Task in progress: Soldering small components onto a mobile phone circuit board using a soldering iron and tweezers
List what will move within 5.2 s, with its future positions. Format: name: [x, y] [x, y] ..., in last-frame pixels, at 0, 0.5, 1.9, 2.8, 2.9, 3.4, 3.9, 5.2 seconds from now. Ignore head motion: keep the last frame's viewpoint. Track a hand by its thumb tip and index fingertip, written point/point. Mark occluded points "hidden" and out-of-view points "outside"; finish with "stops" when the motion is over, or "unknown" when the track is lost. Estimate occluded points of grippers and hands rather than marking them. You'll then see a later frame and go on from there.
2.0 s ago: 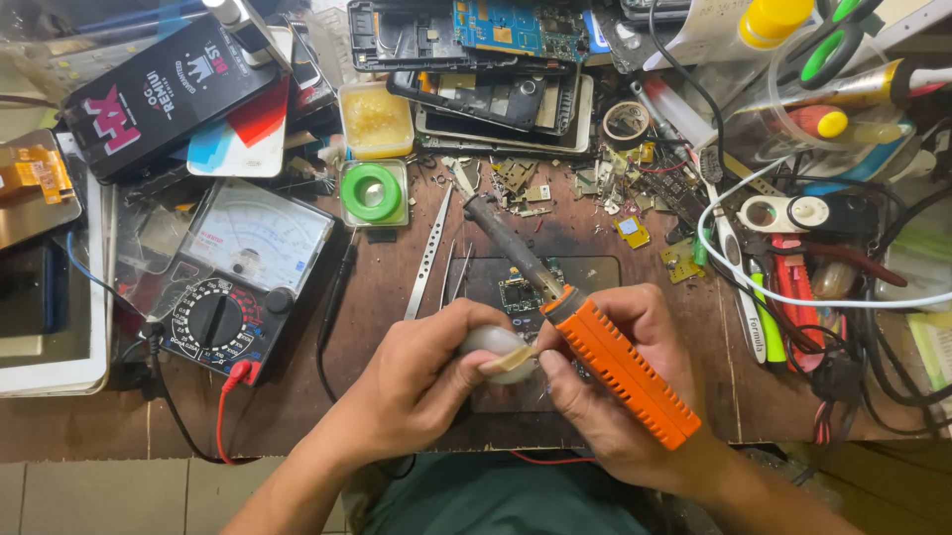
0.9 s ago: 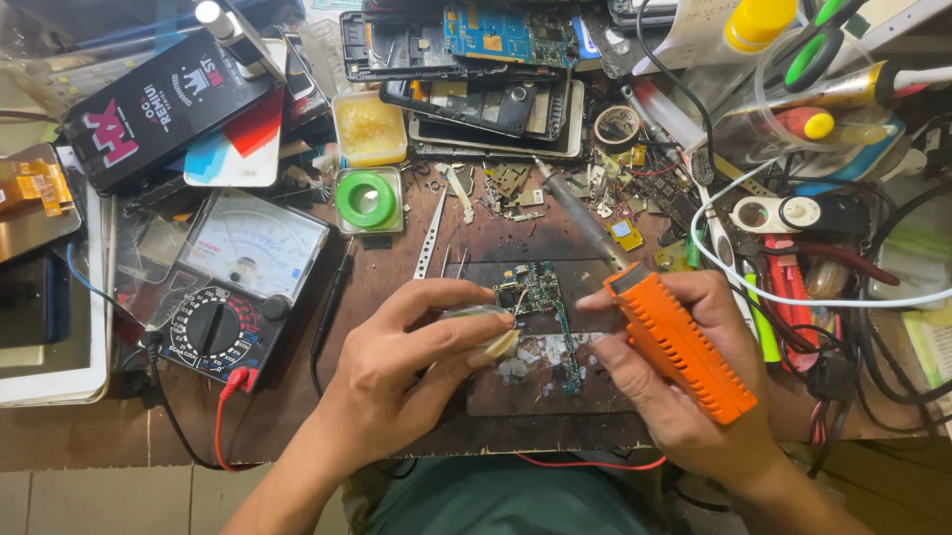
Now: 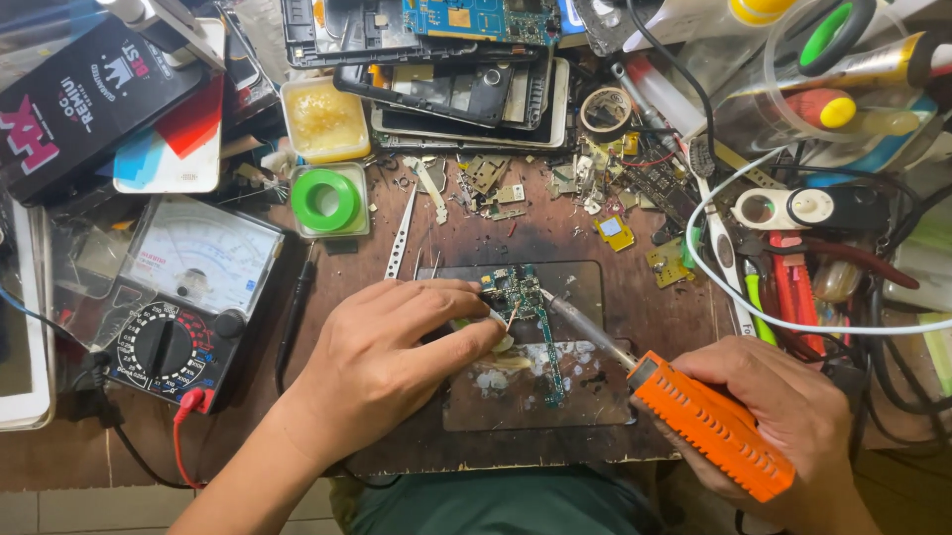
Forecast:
orange soldering iron: [689, 409] [677, 413] [657, 400] [644, 401] [642, 401] [639, 396] stops
white solder wire spool: [479, 327] [471, 320] [472, 318] [479, 317] [479, 317] [477, 309] [478, 303] [479, 316]
left hand: [478, 342]/[492, 329] [487, 323]/[492, 317] [487, 314]/[494, 310] [486, 310]/[494, 308] [492, 317]/[492, 308] [458, 307]/[479, 305] [462, 316]/[485, 299] [459, 311]/[477, 307]
right hand: [661, 402]/[671, 384] [658, 404]/[655, 377] [640, 383]/[640, 370] [632, 389]/[629, 376] [637, 377]/[632, 378] [647, 376]/[628, 379] [642, 367]/[633, 368] [632, 366]/[624, 367]

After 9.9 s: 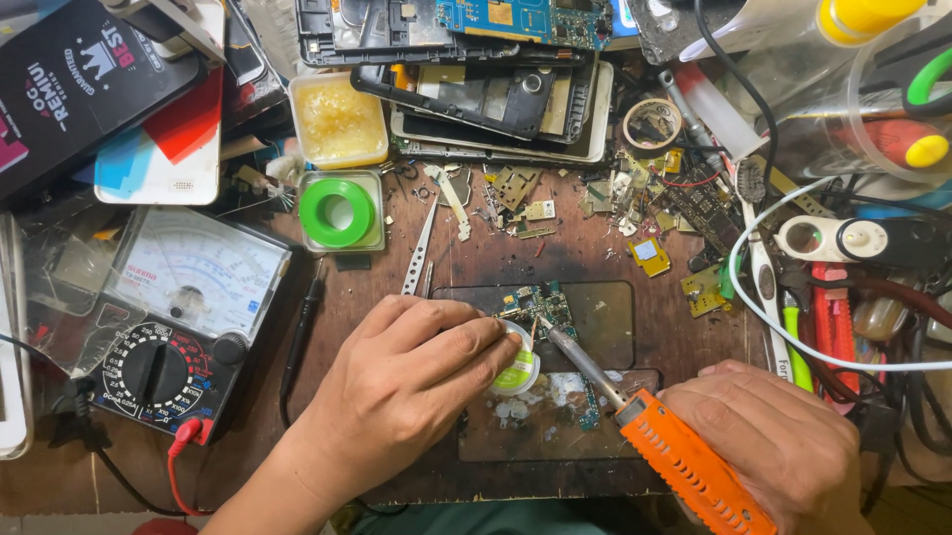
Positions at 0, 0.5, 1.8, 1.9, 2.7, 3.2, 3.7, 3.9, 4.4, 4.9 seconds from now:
orange soldering iron: [672, 446] [677, 447] [698, 443] [694, 446] [696, 445] [683, 445] [681, 446] [678, 442] [701, 443] [682, 443]

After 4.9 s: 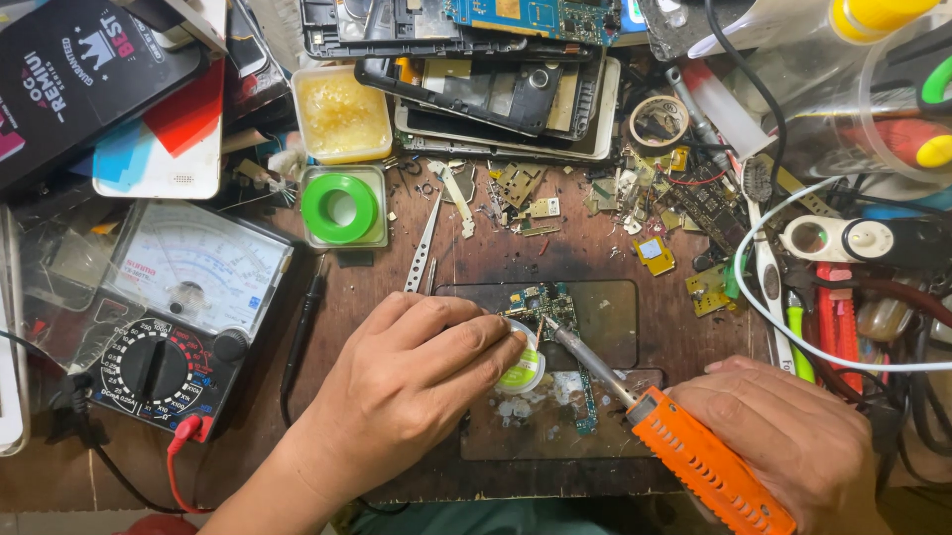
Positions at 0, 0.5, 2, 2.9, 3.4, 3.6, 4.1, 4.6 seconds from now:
orange soldering iron: [687, 443] [692, 443] [691, 441] [690, 443] [688, 441] [687, 441] [712, 438] [718, 433]
left hand: [500, 355]/[517, 344] [507, 350]/[519, 340] [493, 347]/[503, 338] [495, 349]/[504, 336] [500, 348]/[505, 337] [500, 347]/[504, 336] [504, 353]/[510, 343] [521, 350]/[518, 337]
right hand: [693, 423]/[668, 414] [679, 427]/[666, 409] [697, 438]/[671, 420] [691, 430]/[668, 422] [686, 419]/[666, 418] [691, 428]/[668, 416] [689, 431]/[683, 408] [691, 435]/[691, 402]

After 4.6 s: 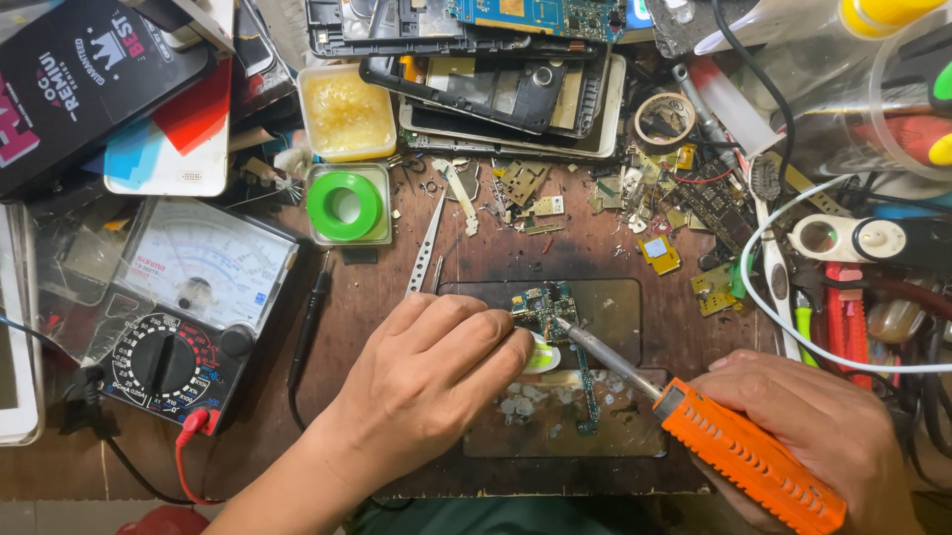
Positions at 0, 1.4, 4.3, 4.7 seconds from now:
white solder wire spool: [531, 352] [530, 352] [415, 317] [412, 327]
left hand: [524, 347]/[521, 335] [524, 344]/[519, 339] [389, 314]/[399, 266] [399, 332]/[397, 281]

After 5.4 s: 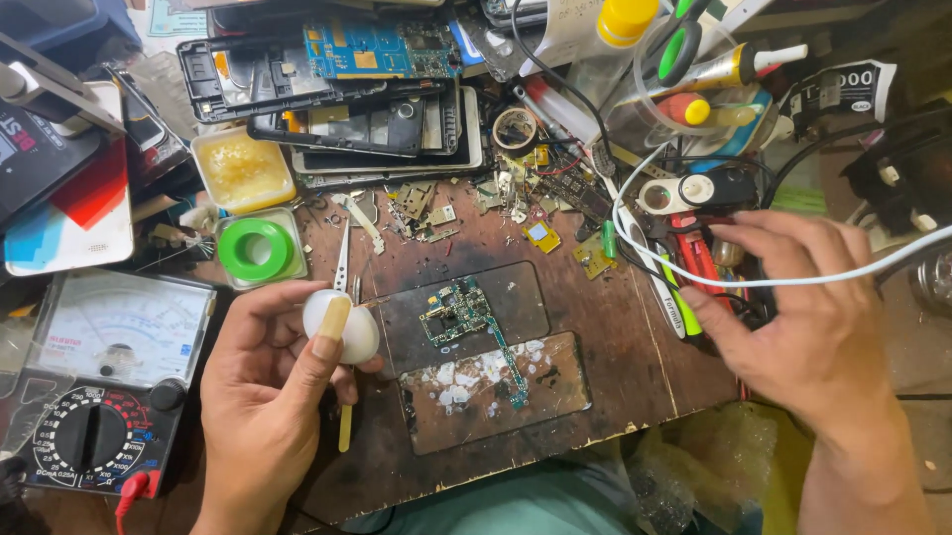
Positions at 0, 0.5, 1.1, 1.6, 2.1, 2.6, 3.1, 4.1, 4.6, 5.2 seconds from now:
white solder wire spool: [342, 327] [348, 335] [356, 339] [356, 338] [352, 333] [357, 344] [356, 354] [368, 351] [393, 363] [418, 355]
cutting pliers with dark red handles: [711, 223] [711, 223] [682, 245] [811, 236] [675, 421] [521, 402] [399, 349] [392, 338] [453, 362] [465, 359]
left hand: [334, 333]/[320, 293] [347, 345]/[319, 313] [361, 352]/[330, 318] [359, 350]/[328, 317] [353, 342]/[322, 311] [349, 358]/[333, 319] [341, 363]/[330, 331] [363, 363]/[344, 334] [402, 359]/[381, 343] [434, 345]/[409, 332]
right hand: [695, 283]/[727, 231] [680, 280]/[694, 220] [692, 253]/[693, 232] [825, 240]/[817, 223] [745, 413]/[679, 415] [548, 444]/[519, 396] [446, 374]/[428, 352] [437, 366]/[431, 356] [477, 354]/[426, 373] [482, 355]/[443, 403]

